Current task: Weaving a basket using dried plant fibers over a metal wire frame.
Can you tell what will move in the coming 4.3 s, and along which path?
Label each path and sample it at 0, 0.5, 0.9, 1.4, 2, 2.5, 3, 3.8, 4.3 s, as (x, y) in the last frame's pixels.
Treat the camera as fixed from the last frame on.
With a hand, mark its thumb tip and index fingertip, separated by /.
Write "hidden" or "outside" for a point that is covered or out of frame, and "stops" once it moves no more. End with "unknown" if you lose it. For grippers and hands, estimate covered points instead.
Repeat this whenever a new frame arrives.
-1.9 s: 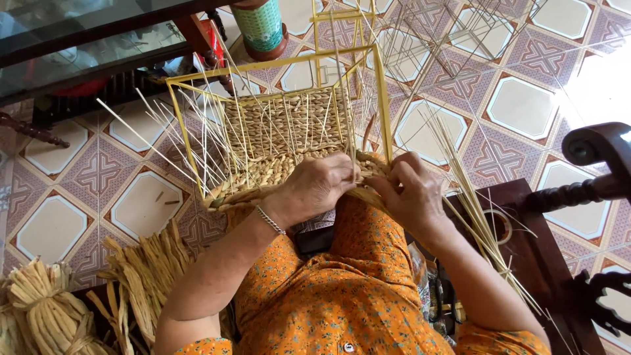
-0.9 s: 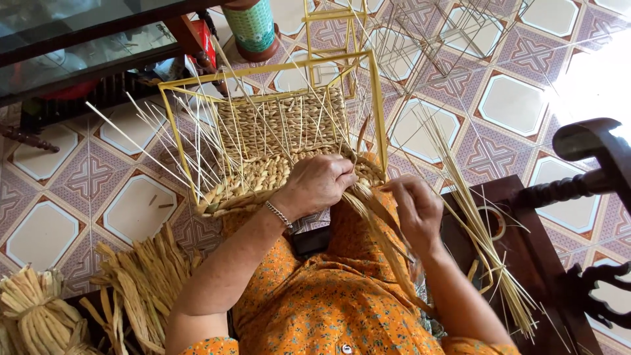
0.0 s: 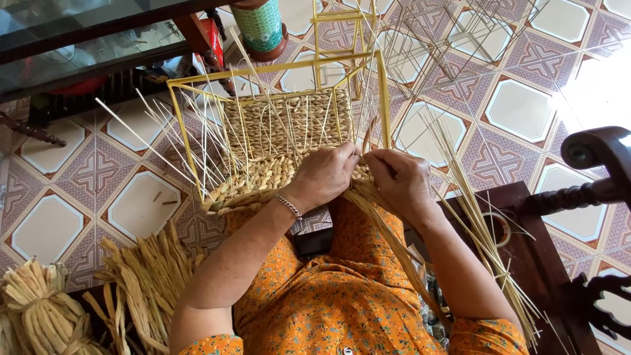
left hand: (358, 158)/(352, 160) (361, 161)/(347, 148) (372, 176)/(364, 171) (373, 182)/(372, 175) (371, 188)/(372, 183) (364, 179)/(358, 172) (371, 173)/(361, 167) (366, 189)/(359, 187) (371, 180)/(362, 170)
right hand: (371, 158)/(368, 156) (371, 166)/(373, 161) (382, 173)/(376, 163) (395, 232)/(392, 221) (393, 157)/(388, 146) (401, 184)/(409, 182) (407, 188)/(407, 182) (371, 166)/(377, 156) (387, 182)/(394, 176)

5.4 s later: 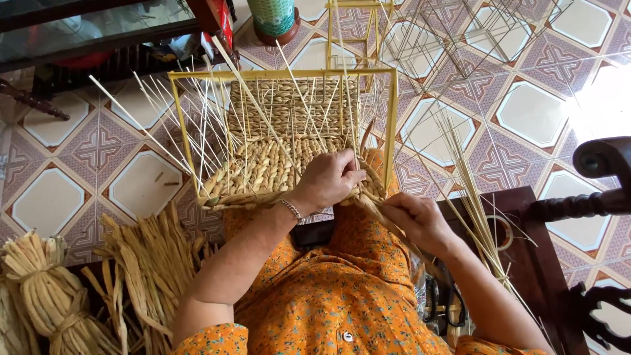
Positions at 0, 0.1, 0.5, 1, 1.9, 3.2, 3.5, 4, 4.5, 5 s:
left hand: (365, 175)/(352, 177) (364, 172)/(352, 173) (368, 178)/(357, 169) (385, 195)/(385, 169) (397, 173)/(370, 165) (382, 189)/(377, 184) (374, 198)/(378, 184) (374, 211)/(377, 199) (355, 176)/(360, 161) (374, 188)/(358, 146)
right hand: (386, 211)/(387, 210) (387, 214)/(386, 205) (399, 185)/(392, 181) (397, 181)/(392, 181) (414, 162)/(400, 169) (396, 233)/(393, 233) (397, 197)/(382, 191) (387, 174)/(386, 172) (388, 164)/(377, 159) (380, 169)/(371, 167)

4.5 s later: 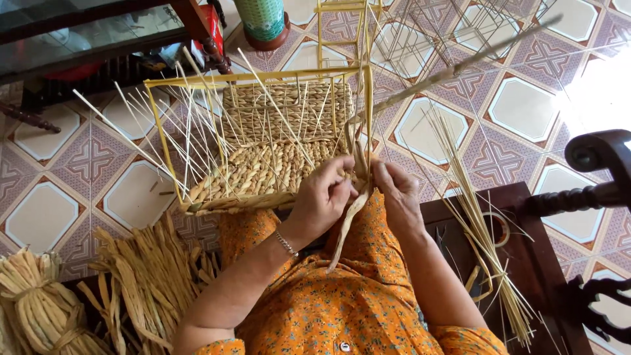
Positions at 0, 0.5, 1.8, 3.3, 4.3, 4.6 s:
left hand: (348, 179)/(352, 164) (367, 190)/(350, 148) (344, 216)/(346, 217) (310, 221)/(302, 209) (351, 184)/(358, 158) (346, 196)/(347, 197)
right hand: (381, 165)/(370, 160) (374, 170)/(365, 168) (386, 157)/(380, 161) (361, 217)/(354, 182) (373, 194)/(371, 186) (361, 190)/(358, 182)

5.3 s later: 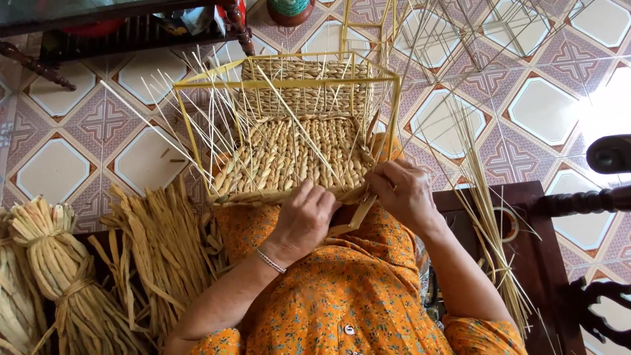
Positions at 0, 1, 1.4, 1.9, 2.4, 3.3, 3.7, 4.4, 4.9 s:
partly woven basket on yellow wire frame: (296, 128) (295, 118) (282, 115) (288, 112) (282, 127) (291, 128) (294, 128) (299, 128) (300, 131)
left hand: (331, 198)/(327, 198) (153, 216)/(153, 216) (174, 222)/(176, 225) (169, 206)/(166, 198) (346, 187)/(345, 174) (339, 205)/(340, 186) (336, 174)/(336, 168) (340, 190)/(355, 192) (350, 183)/(347, 166)
right hand: (369, 176)/(373, 175) (390, 149)/(395, 145) (392, 143)/(397, 141) (390, 155)/(397, 153) (380, 178)/(387, 172) (369, 179)/(358, 163) (369, 177)/(370, 171) (369, 169)/(367, 164) (360, 193)/(355, 180)

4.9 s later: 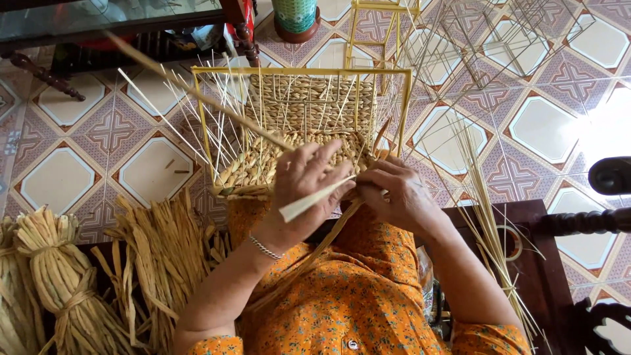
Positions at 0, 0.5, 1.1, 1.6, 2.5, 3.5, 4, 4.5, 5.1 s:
left hand: (353, 183)/(350, 167) (326, 181)/(328, 180) (325, 207)/(332, 189) (330, 191)/(330, 183) (338, 177)/(329, 175) (319, 183)/(321, 173) (328, 199)/(321, 197) (314, 217)/(312, 188) (307, 176)/(291, 155)
right hand: (362, 193)/(358, 181) (366, 180)/(376, 181) (366, 172)/(377, 155) (356, 191)/(350, 171) (362, 180)/(361, 173) (340, 193)/(344, 183) (348, 181)/(349, 176) (348, 171)/(373, 137) (343, 183)/(339, 173)

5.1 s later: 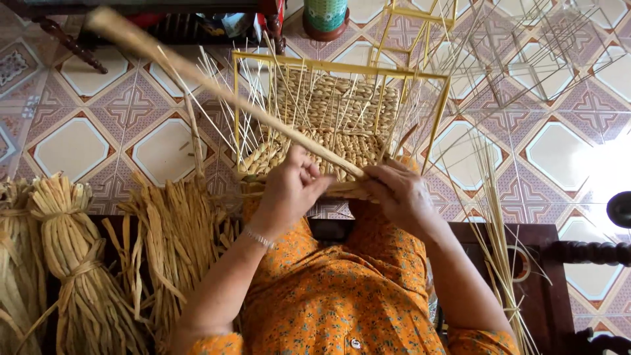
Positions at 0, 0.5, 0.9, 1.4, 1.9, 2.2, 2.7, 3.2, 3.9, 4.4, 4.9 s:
left hand: (333, 172)/(319, 150) (369, 201)/(365, 201) (362, 163)/(354, 155) (334, 189)/(333, 189) (329, 183)/(335, 173) (322, 164)/(328, 165) (272, 142)/(295, 149) (328, 148)/(328, 116) (312, 172)/(318, 161) (325, 178)/(321, 170) (289, 191)/(296, 191)
right hand: (368, 183)/(365, 172) (358, 181)/(358, 171) (354, 181)/(360, 175) (366, 167)/(370, 173) (358, 162)/(374, 135) (357, 167)/(391, 137) (350, 167)/(351, 157) (335, 172)/(339, 169) (334, 168)/(344, 166) (344, 157)/(348, 155) (350, 155)/(354, 160)

